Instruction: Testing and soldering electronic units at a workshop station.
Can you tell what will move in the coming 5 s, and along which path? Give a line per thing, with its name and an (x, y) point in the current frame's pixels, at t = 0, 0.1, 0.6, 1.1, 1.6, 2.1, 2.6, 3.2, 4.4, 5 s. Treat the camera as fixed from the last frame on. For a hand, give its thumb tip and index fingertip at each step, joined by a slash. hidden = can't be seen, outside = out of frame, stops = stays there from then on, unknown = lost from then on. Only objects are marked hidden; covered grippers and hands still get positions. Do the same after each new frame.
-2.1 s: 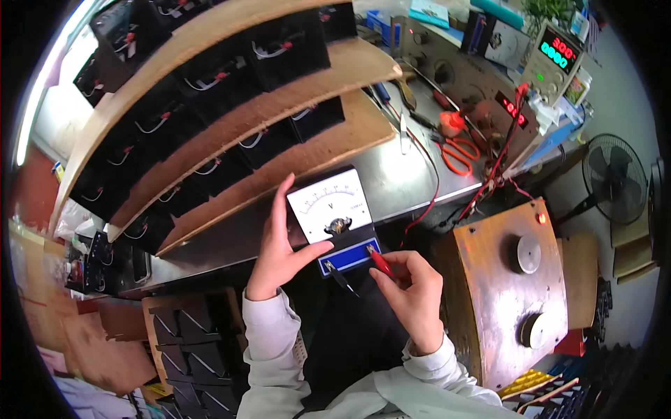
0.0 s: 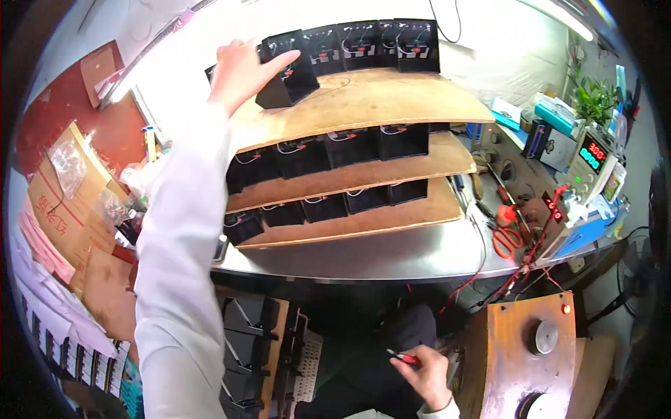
black voltmeter with white dial: (287, 71) (304, 66) (300, 80) (283, 75) (430, 269) (406, 258) (407, 263) (403, 261) (447, 309) (431, 310)
red alligator clip lead: (407, 359) (420, 368) (443, 361) (435, 375) (431, 366) (432, 337) (402, 313) (437, 303) (424, 352) hidden
black alligator clip lead: (393, 353) (407, 361) (432, 353) (425, 368) (420, 358) (423, 328) (405, 305) (395, 301) hidden hidden
left hand: (291, 67)/(263, 53) (313, 40)/(300, 47) (373, 48)/(347, 14) (291, 30)/(277, 23) (399, 280)/(409, 264) (393, 273)/(373, 227) (398, 278)/(384, 219) (396, 276)/(382, 216) (423, 324)/(425, 308) (425, 338)/(430, 333)
right hand: (401, 359)/(415, 355) (407, 370)/(421, 367) (431, 362)/(444, 361) (427, 376)/(439, 374) (420, 366)/(433, 364) (417, 337)/(428, 336) (396, 310)/(406, 308) (429, 304)/(441, 305) (485, 326)/(438, 302) (465, 329)/(423, 306)

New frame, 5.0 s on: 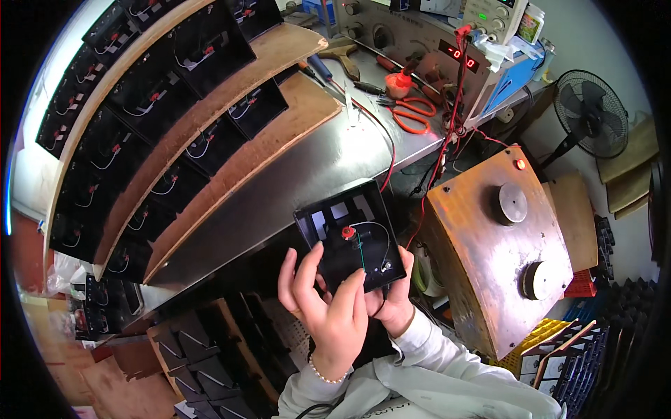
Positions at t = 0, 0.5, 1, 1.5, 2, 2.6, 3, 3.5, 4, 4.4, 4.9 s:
black voltmeter with white dial: (350, 238) (356, 232) (351, 238) (353, 244) (358, 249) (300, 199) (302, 200) (302, 198) (282, 305) (252, 277) hidden
red alligator clip lead: hidden hidden (357, 304) (376, 315) (371, 288) (364, 256) (359, 233) (335, 256) (457, 265) (483, 269) (480, 286)
black alligator clip lead: hidden hidden hidden hidden hidden hidden (325, 256) (324, 253) (432, 255) (476, 254) (471, 269)
left hand: (357, 281)/(360, 274) (362, 242)/(359, 235) (326, 236)/(315, 203) (298, 278)/(268, 202) (284, 319)/(289, 211) (306, 224)/(242, 173) (302, 225)/(249, 166) (302, 222)/(251, 164) (284, 326)/(232, 258) (250, 286)/(267, 279) (253, 239)/(273, 236)
right hand: (403, 242)/(338, 237) (392, 247)/(345, 241) (398, 232)/(341, 234) (391, 233)/(331, 237) (396, 236)/(338, 243) (319, 253)/(340, 180) (353, 246)/(365, 231) (329, 267)/(336, 253) (439, 265)/(455, 266) (471, 256)/(479, 260) (466, 274)/(474, 274)

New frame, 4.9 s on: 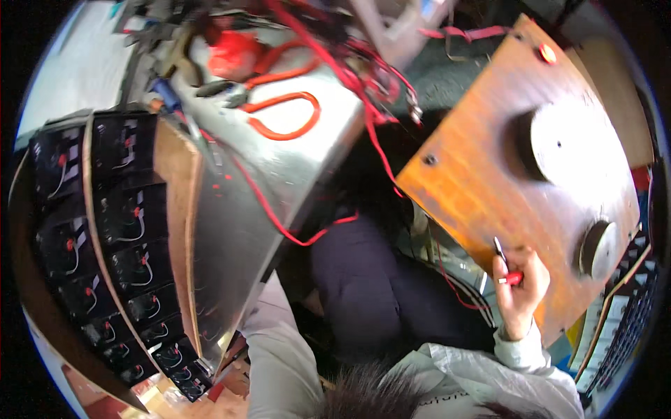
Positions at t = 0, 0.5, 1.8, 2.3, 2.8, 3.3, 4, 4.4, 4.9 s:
black voltmeter with white dial: (75, 323) (75, 323) (76, 316) (87, 349) outside (236, 269) (237, 270) (235, 275) (239, 271)
black voltmeter with exposed wiring: (64, 305) (64, 305) (64, 272) (63, 320) (59, 308) stops
black voltmeter with exposed wiring: (53, 287) (53, 287) (53, 287) (43, 275) (38, 288) stops
red alligator clip lead: (513, 279) (506, 255) hidden hidden (515, 224) (403, 306) (288, 326) (293, 325) (281, 302)
black alligator clip lead: (500, 251) (493, 240) hidden hidden hidden hidden (272, 319) (270, 332) (273, 328)
left hand: (266, 256)/(282, 241) (307, 309)/(306, 286) (72, 278)/(63, 311) (85, 350)/(71, 346) unknown
right hand: (493, 260)/(504, 260) (486, 240)/(494, 240) (504, 229)/(513, 228) (499, 218)/(504, 209) (497, 216)/(503, 214) (384, 312)/(392, 302) (284, 322)/(281, 323) (291, 332)/(293, 322) (288, 307)/(284, 301)

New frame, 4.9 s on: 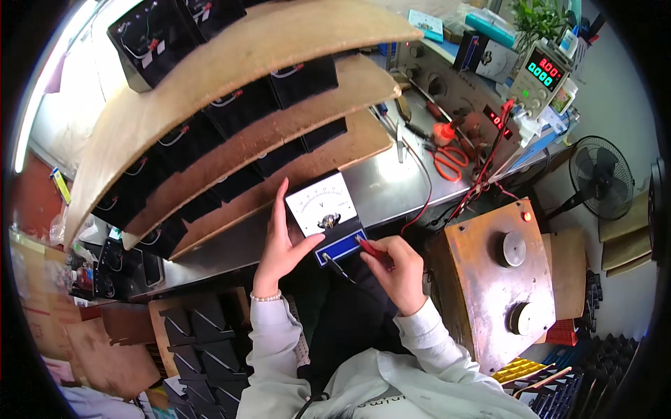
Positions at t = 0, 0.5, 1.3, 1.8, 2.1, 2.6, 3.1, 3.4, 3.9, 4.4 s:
black voltmeter with white dial: (326, 217) (325, 221) (340, 218) (534, 237) (528, 235) (461, 236) (341, 212) (344, 206) stops
red alligator clip lead: (368, 247) (375, 247) (388, 246) hidden hidden hidden (387, 238) (381, 243) (381, 245) (387, 258)
black alligator clip lead: (334, 266) (342, 266) (356, 267) hidden hidden hidden (357, 261) stops
left hand: (321, 235)/(286, 180) (323, 240)/(289, 183) (337, 239)/(293, 186) (369, 275)/(362, 239) (364, 281)/(364, 255) (350, 280)/(330, 250) (344, 233)/(295, 188) (343, 226)/(304, 170) (342, 225)/(307, 171) (350, 229)/(305, 180)
right hand: (367, 254)/(376, 246) (340, 254)/(358, 218) (363, 261)/(385, 223) (510, 241)/(544, 247) (508, 239)/(537, 249) (433, 263)/(485, 229) (384, 247)/(399, 218) (378, 254)/(388, 241) (381, 252)/(392, 248) (382, 266)/(392, 258)

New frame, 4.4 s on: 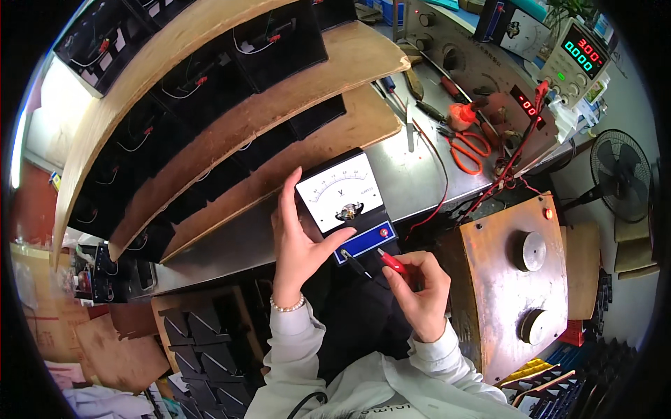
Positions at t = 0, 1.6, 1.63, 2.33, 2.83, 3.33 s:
black voltmeter with white dial: (345, 205) (346, 212) (345, 212) (399, 270) (429, 281) (434, 283)
red alligator clip lead: (392, 263) (408, 237) (407, 236) (446, 323) (462, 340) (464, 340)
black alligator clip lead: (355, 265) (353, 272) (353, 272) (342, 320) (358, 317) (359, 318)
left hand: (350, 229)/(296, 172) (342, 232)/(299, 171) (342, 232)/(299, 171) (380, 274)/(367, 215) (411, 275)/(414, 245) (417, 277)/(424, 224)
right hand: (386, 271)/(397, 263) (401, 232)/(389, 252) (401, 232)/(390, 252) (429, 330)/(420, 345) (442, 349)/(432, 364) (446, 350)/(435, 365)

